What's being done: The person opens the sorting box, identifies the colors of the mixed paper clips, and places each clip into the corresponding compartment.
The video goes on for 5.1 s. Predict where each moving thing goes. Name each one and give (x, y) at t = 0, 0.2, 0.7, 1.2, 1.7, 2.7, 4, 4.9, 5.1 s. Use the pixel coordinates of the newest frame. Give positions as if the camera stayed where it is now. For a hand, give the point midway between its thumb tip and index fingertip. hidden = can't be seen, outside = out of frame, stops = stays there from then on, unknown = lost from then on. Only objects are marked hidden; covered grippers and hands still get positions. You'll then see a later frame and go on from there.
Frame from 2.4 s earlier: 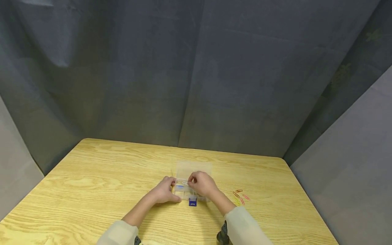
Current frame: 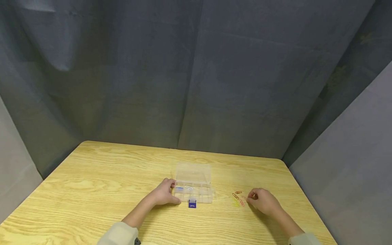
pink paper clip: (244, 199) (244, 199) (245, 196) (242, 193) (234, 188) (217, 183) (197, 184) stops
right hand: (252, 197) (252, 198) (251, 197) (248, 193) (240, 187) (224, 184) (204, 184) stops

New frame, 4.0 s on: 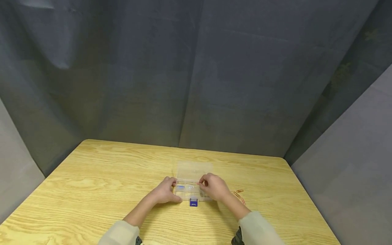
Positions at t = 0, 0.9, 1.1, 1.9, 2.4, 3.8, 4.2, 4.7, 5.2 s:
pink paper clip: (243, 201) (243, 201) (243, 201) hidden hidden (243, 202) (243, 199) (241, 196) (234, 192)
right hand: (205, 183) (205, 183) (206, 183) (222, 181) (237, 186) (249, 201) (249, 199) (246, 195) (240, 191)

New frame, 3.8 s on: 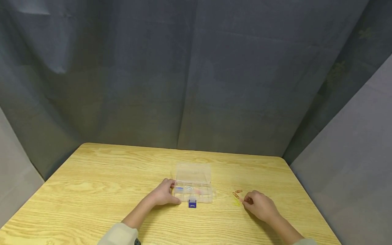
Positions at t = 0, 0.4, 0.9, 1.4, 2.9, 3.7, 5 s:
pink paper clip: (242, 202) (242, 200) (240, 196) (232, 192) (221, 185) (211, 183) (198, 185)
right hand: (247, 201) (248, 200) (245, 196) (238, 192) (228, 185) (219, 184) (206, 184)

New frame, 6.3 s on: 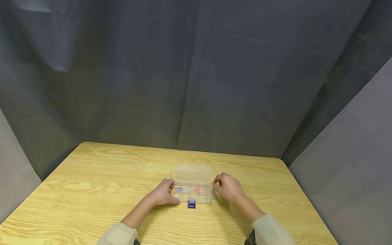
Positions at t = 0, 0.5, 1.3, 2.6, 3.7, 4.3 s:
red paper clip: (238, 192) (238, 192) (238, 192) (236, 191) (236, 188) (230, 185)
right hand: (219, 183) (229, 184) (244, 189) (243, 192) (243, 189) (237, 186)

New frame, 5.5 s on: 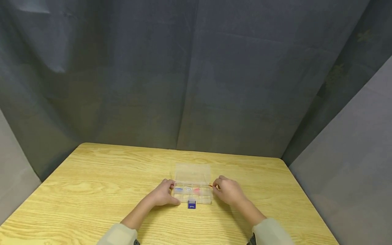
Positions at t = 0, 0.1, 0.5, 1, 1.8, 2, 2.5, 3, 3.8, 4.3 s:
red paper clip: hidden hidden hidden hidden hidden hidden (235, 196) (234, 195) (229, 192) (220, 188)
right hand: (219, 186) (218, 187) (215, 187) (213, 187) (232, 190) (236, 192) (243, 198) (241, 197) (237, 192) (227, 188)

